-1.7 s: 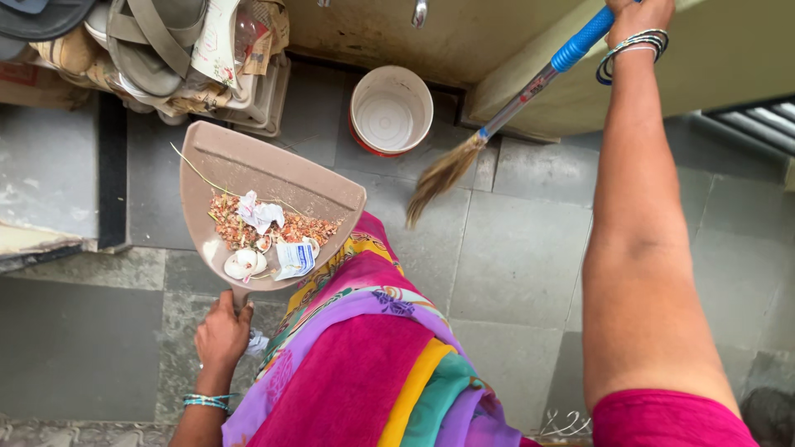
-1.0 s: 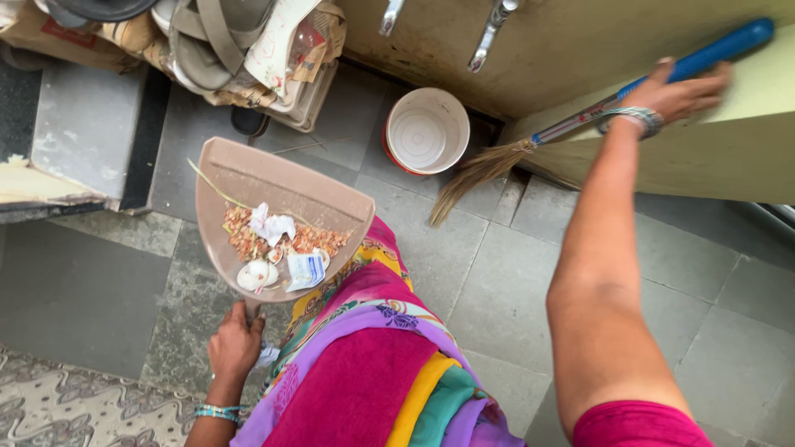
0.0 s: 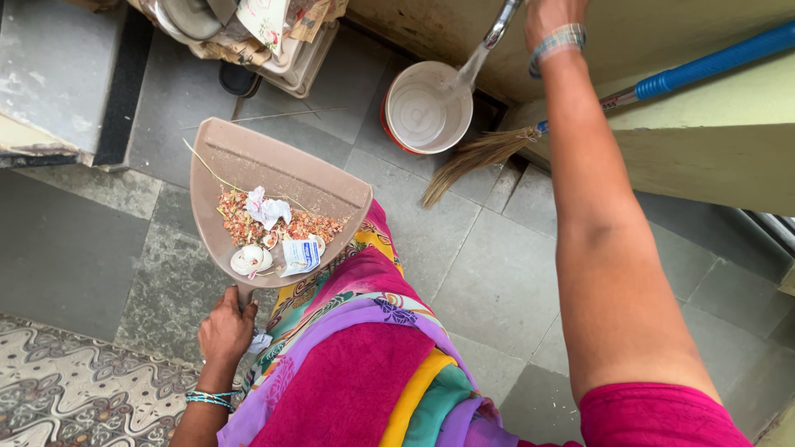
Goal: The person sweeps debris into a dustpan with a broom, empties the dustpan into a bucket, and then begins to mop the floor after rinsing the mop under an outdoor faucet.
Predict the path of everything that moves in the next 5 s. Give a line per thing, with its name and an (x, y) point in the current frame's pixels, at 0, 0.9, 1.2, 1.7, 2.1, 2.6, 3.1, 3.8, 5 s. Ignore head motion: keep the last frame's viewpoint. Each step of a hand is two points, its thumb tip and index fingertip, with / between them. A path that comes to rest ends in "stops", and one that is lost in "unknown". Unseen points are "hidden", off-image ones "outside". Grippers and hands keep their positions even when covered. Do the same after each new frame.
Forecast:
brown plastic dustpan: (273, 202) (268, 200) (250, 215) (173, 284) (127, 355) (97, 360) (48, 269) outside outside
grass broom with blue handle: (609, 102) (572, 150) (563, 200) (411, 236) (279, 259) (158, 248) outside outside outside
crumpled white paper: (260, 344) (255, 338) (243, 349) (206, 403) outside (187, 446) (150, 377) (19, 302) outside
chrome water tap: (506, 17) (512, 1) (512, 1) (512, 1) (512, 1) (512, 1) (512, 1) hidden hidden
left hand: (255, 303)/(239, 296) (250, 298)/(234, 292) (238, 312)/(222, 306) (191, 374)/(173, 362) (165, 433)/(151, 425) (160, 428)/(147, 422) (119, 355)/(106, 351) outside outside
right hand: (530, 4)/(539, 3) (633, 136)/(639, 126) (632, 202)/(635, 192) (526, 288)/(526, 249) (381, 321)/(394, 297) (296, 314)/(309, 292) (178, 213)/(188, 193) outside outside

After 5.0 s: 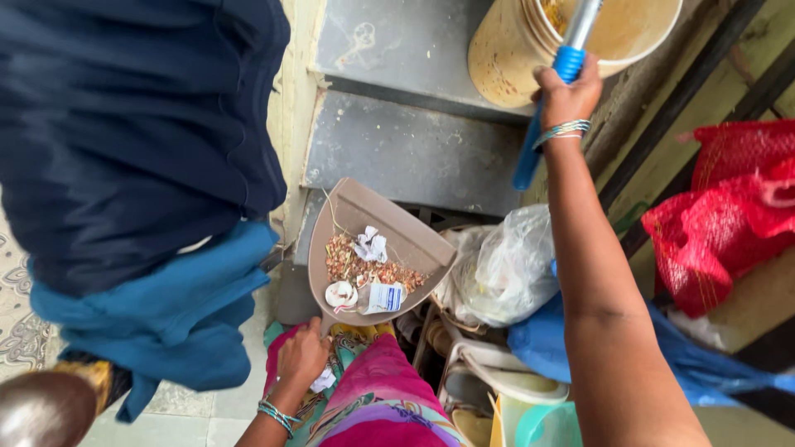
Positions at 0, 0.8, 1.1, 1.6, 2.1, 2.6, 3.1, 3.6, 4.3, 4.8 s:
brown plastic dustpan: (373, 255) (363, 237) (365, 250) (360, 246) (359, 222) (363, 211) (350, 212) (326, 233) (327, 253) (351, 249)
grass broom with blue handle: (580, 25) outside outside outside (418, 68) (377, 279) stops
cream waste bucket: (565, 37) (565, 37) (565, 37) (565, 37) (565, 37) (586, 13) (561, 70) (487, 150) (437, 120) (458, 157)
crumpled white paper: (323, 379) (338, 349) (336, 355) (332, 347) (329, 317) (330, 308) (321, 315) (303, 346) (290, 373) (304, 372)
left hand: (328, 338)/(317, 326) (334, 324)/(320, 309) (334, 333)/(322, 323) (334, 329)/(321, 317) (329, 301)/(316, 295) (330, 287)/(318, 282) (320, 290)/(306, 282) (299, 315)/(284, 306) (292, 341)/(279, 328) (303, 337)/(291, 320)

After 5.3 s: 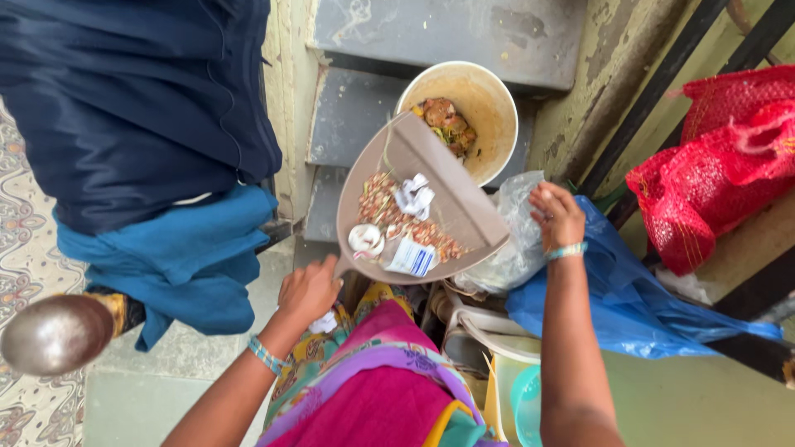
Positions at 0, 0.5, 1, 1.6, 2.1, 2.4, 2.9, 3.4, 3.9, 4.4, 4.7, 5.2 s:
brown plastic dustpan: (415, 205) (471, 203) (480, 159) (496, 132) (530, 126) (537, 116) (491, 125) (469, 127) (443, 168) hidden hidden hidden
crumpled white paper: (323, 323) (373, 319) (428, 269) (463, 258) (425, 179) (423, 146) (423, 146) hidden hidden hidden hidden hidden
left hand: (339, 283)/(330, 267) (391, 274)/(383, 259) (452, 233)/(437, 233) (491, 212)/(496, 223) (413, 162)/(408, 167) (418, 185)/(414, 180) (334, 305)/(330, 296) (350, 345)/(368, 325) (291, 389)/(303, 378) outside/(240, 441) outside outside
right hand: (545, 194)/(542, 186) (502, 252)/(515, 240) (534, 150)/(567, 127) (517, 88)/(531, 58) (550, 84)/(562, 39) (573, 78)/(585, 29) (516, 96)/(531, 66) (522, 130)/(532, 104) (403, 270)/(408, 251) (335, 395)/(345, 377) (334, 419)/(341, 402) outside

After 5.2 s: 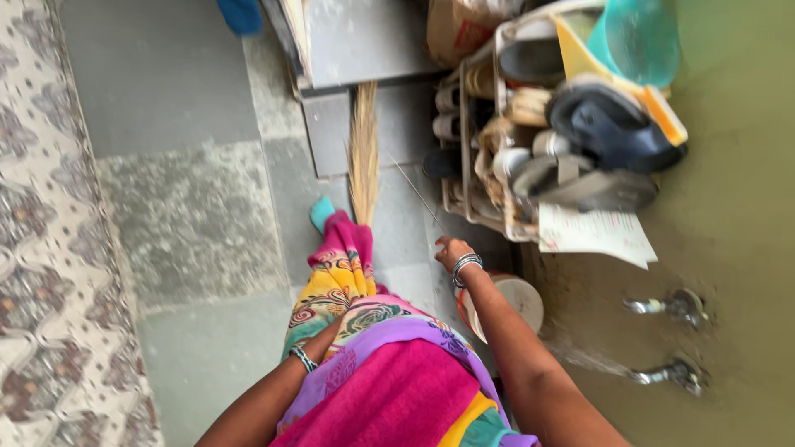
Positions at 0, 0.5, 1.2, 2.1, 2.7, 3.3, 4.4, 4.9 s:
grass broom with blue handle: (363, 161) (363, 161) (363, 161) (363, 161) (365, 257) (362, 326) outside outside
left hand: (348, 313)/(365, 310) (371, 397)/(381, 384) outside (348, 431)/(347, 422) (330, 422)/(328, 413) outside outside outside
right hand: (437, 257)/(437, 244) (480, 349)/(478, 334) outside/(401, 438) (380, 344)/(384, 335) (364, 336)/(371, 329) (403, 426)/(405, 419) outside outside

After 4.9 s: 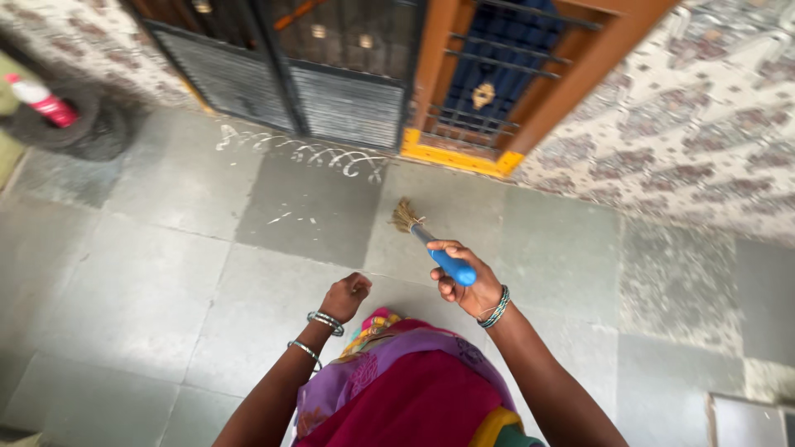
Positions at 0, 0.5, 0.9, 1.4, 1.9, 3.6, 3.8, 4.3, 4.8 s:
grass broom with blue handle: (422, 235) (332, 191) (273, 139) (228, 104) (150, 82) (273, 117) (289, 92) (328, 14) (366, 69)
black metal grille gate leaf with bolt: (348, 68) (348, 68) (348, 68) (348, 68) outside hidden (498, 118) stops
black metal grille gate leaf: (211, 56) (211, 56) (211, 56) (211, 56) (211, 56) (211, 56) (211, 56) (211, 56) outside
left hand: (367, 288)/(367, 283) (335, 208)/(326, 181) (293, 141)/(288, 137) (242, 96)/(235, 92) (162, 79)/(160, 71) (248, 97)/(254, 82) (264, 53)/(268, 40) (310, 7)/outside (272, 11)/(273, 8)
right hand: (452, 251)/(432, 246) (326, 145)/(301, 174) (271, 46)/(262, 52) outside outside unknown

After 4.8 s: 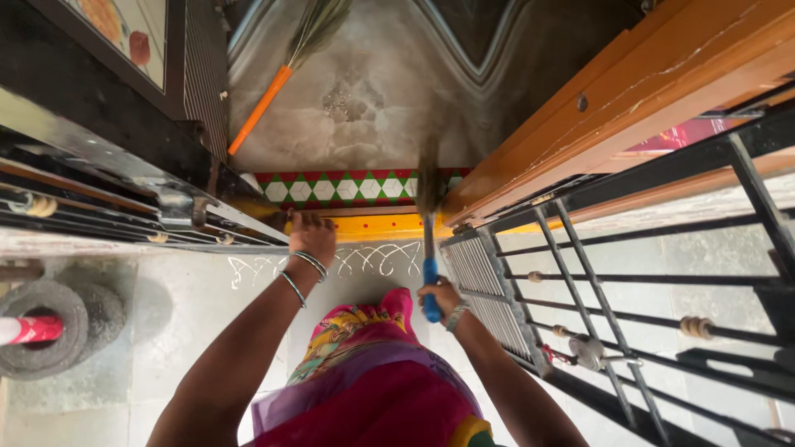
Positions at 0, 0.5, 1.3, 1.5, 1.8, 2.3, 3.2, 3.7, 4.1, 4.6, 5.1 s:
grass broom with blue handle: (429, 230) (407, 211) (478, 105) (458, 111) stops
black metal grille gate leaf with bolt: (621, 304) (621, 304) (621, 304) (621, 304) (621, 304) (656, 318) (600, 341) (473, 254) (423, 266) (422, 258) (451, 238)
black metal grille gate leaf: (149, 199) (151, 206) (182, 229) (182, 229) (182, 229) (182, 229) (182, 229) (182, 229) (182, 229) hidden hidden
left hand: (328, 235)/(322, 223) (320, 245)/(311, 238) (376, 320)/(366, 303) (383, 325)/(375, 309) (404, 331)/(399, 317) (410, 347)/(412, 329) (376, 415)/(378, 395) (454, 410)/(442, 376) (387, 347)/(355, 349) (377, 324)/(363, 330) (505, 352)/(502, 339)
right hand: (417, 292)/(424, 279) (426, 301)/(428, 271) (432, 207)/(450, 182) (443, 247)/(450, 233) (474, 362)/(468, 354) (662, 410)/(662, 405) (579, 427)/(607, 425) outside outside outside outside

